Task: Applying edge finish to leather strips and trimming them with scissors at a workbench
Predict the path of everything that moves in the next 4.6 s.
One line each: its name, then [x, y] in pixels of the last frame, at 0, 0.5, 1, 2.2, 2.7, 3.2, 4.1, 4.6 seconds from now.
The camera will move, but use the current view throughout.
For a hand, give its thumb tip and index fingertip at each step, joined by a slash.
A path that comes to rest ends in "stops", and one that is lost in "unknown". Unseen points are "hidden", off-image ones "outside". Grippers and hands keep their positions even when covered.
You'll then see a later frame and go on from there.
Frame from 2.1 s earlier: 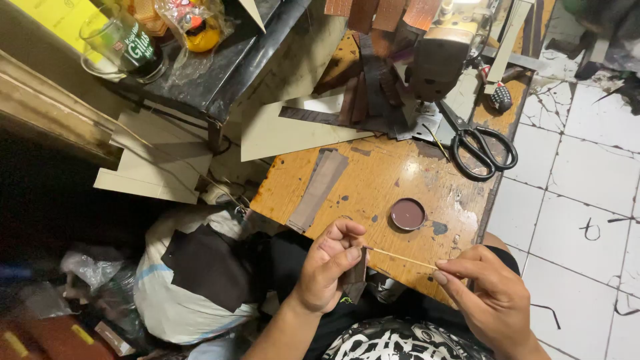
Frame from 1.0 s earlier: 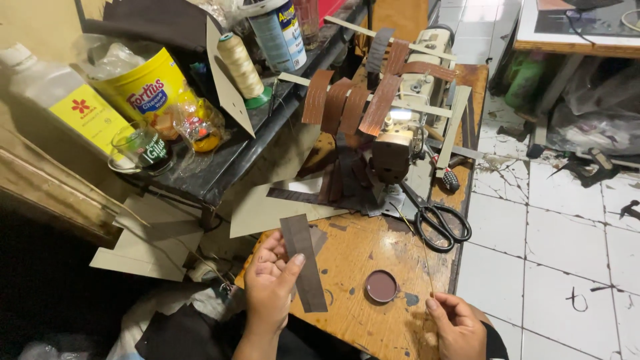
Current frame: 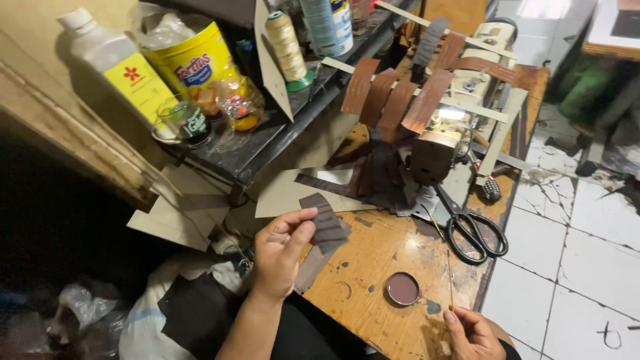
dark textured leather strip: [324, 221] [312, 218] [302, 232] hidden hidden hidden [283, 270] [285, 267]
thin applicator stick: [450, 280] [447, 280] [454, 270] hidden hidden hidden [504, 178] [518, 159]
long cream cardboard strip: [502, 130] [502, 130] [502, 130] [502, 130] [505, 122] [510, 130] [364, 136] [374, 127]
left hand: [311, 225]/[314, 212] [306, 237]/[298, 204] [297, 258]/[293, 224] unknown
right hand: [448, 310]/[454, 308] [447, 313]/[452, 312] [454, 291]/[457, 286] [523, 184]/[524, 189] [481, 162]/[496, 173] [518, 169]/[514, 173] [446, 182]/[442, 186] [463, 161]/[466, 157]

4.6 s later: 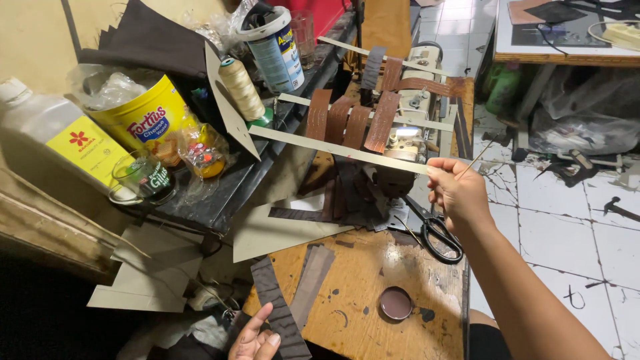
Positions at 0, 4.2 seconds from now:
dark textured leather strip: [278, 307] [299, 155]
left hand: [275, 335]/[270, 305] [289, 174]/[284, 164]
right hand: [429, 170]/[430, 166] [566, 325]/[564, 327]

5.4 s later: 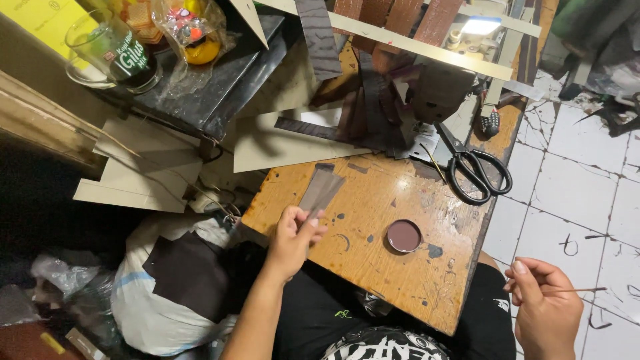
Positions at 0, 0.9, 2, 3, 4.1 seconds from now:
thin applicator stick: [572, 290] [420, 285] [438, 289] [432, 308] [468, 299]
dark textured leather strip: [320, 198] [348, 242] [351, 260] [346, 280] [353, 280]
left hand: [315, 220]/[305, 223] [351, 262]/[346, 238] [323, 252]/[289, 218] [310, 266]/[300, 247] [311, 283]/[304, 261]
right hand: [519, 264]/[519, 262] [379, 282]/[375, 282] [392, 294]/[394, 303] [388, 308]/[388, 312] [409, 292]/[409, 280]

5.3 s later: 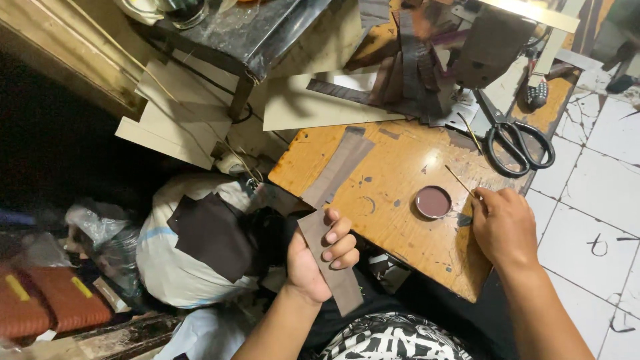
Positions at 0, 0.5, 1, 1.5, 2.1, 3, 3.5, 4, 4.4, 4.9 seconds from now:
thin applicator stick: [466, 188] [477, 200] stops
dark textured leather strip: [330, 262] [327, 258] [295, 258] [282, 204] [368, 242] [312, 207] [335, 218] [325, 220] stops
large black scissors: [509, 135] [509, 137] [512, 149] [525, 263] [400, 301] [399, 288] [388, 279] stops
left hand: [319, 220]/[330, 220] [323, 236]/[326, 230] [273, 236]/[272, 227] [284, 233]/[272, 205] [374, 265]/[367, 264] [317, 222]/[315, 202] [357, 232]/[347, 210] [366, 230]/[354, 208] stops
right hand: [473, 201]/[477, 190] [517, 163]/[530, 159] [526, 173]/[537, 165] [488, 281]/[499, 291] [416, 313]/[385, 341] [377, 304]/[370, 290] [368, 291]/[382, 297] [369, 289]/[391, 299] [370, 289]/[392, 301] [373, 288]/[393, 305]

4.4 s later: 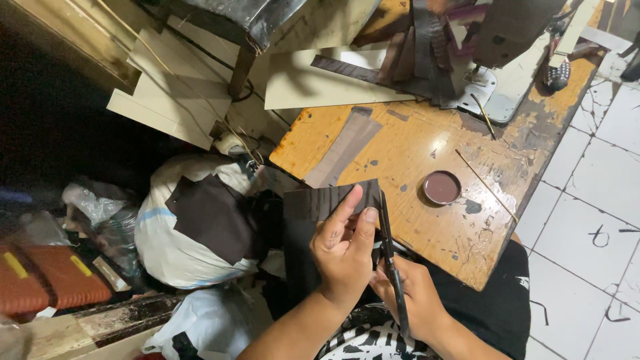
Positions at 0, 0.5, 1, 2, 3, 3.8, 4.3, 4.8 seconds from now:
dark textured leather strip: [328, 202] [326, 204] [327, 203] [327, 206] [330, 210] [327, 200] [338, 192] [353, 200]
large black scissors: [392, 268] [391, 268] [391, 267] [391, 265] [392, 264] [541, 154] [522, 143] [526, 142]
left hand: [371, 213]/[359, 191] [372, 215]/[359, 192] [372, 215]/[359, 192] [373, 219]/[361, 196] [377, 222]/[365, 202] [351, 227]/[324, 184] [348, 227]/[354, 204] [363, 227]/[348, 188]
right hand: [372, 275]/[394, 287] [375, 274]/[396, 291] [377, 275]/[396, 291] [373, 269]/[390, 286] [375, 269]/[390, 288] [535, 164]/[561, 164] [513, 164]/[525, 159] [492, 208]/[497, 196]

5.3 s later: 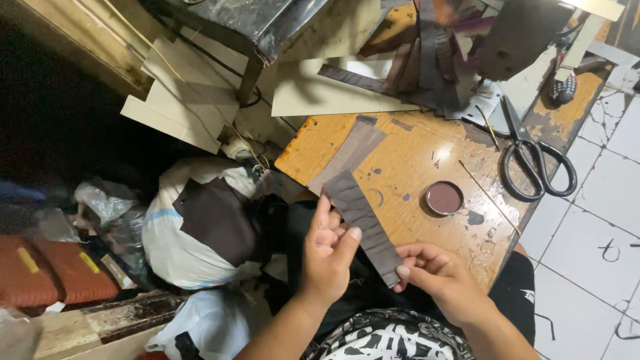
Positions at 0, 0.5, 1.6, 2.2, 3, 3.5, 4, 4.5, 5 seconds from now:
dark textured leather strip: [364, 228] [387, 232] [300, 194] [337, 192] [327, 204] stops
large black scissors: [528, 154] [528, 154] [530, 156] [446, 262] [410, 268] stops
left hand: [355, 230]/[324, 185] [339, 219]/[332, 193] [334, 210]/[325, 189] [382, 206]/[371, 179] [391, 215]/[379, 190] [386, 215]/[373, 190] stops
right hand: [402, 271]/[394, 255] [436, 258]/[431, 237] [536, 186]/[547, 187] [414, 275]/[438, 285] [386, 275]/[406, 289] [385, 274]/[399, 290] [385, 275]/[406, 293] [384, 275]/[407, 292] [388, 272]/[403, 296]

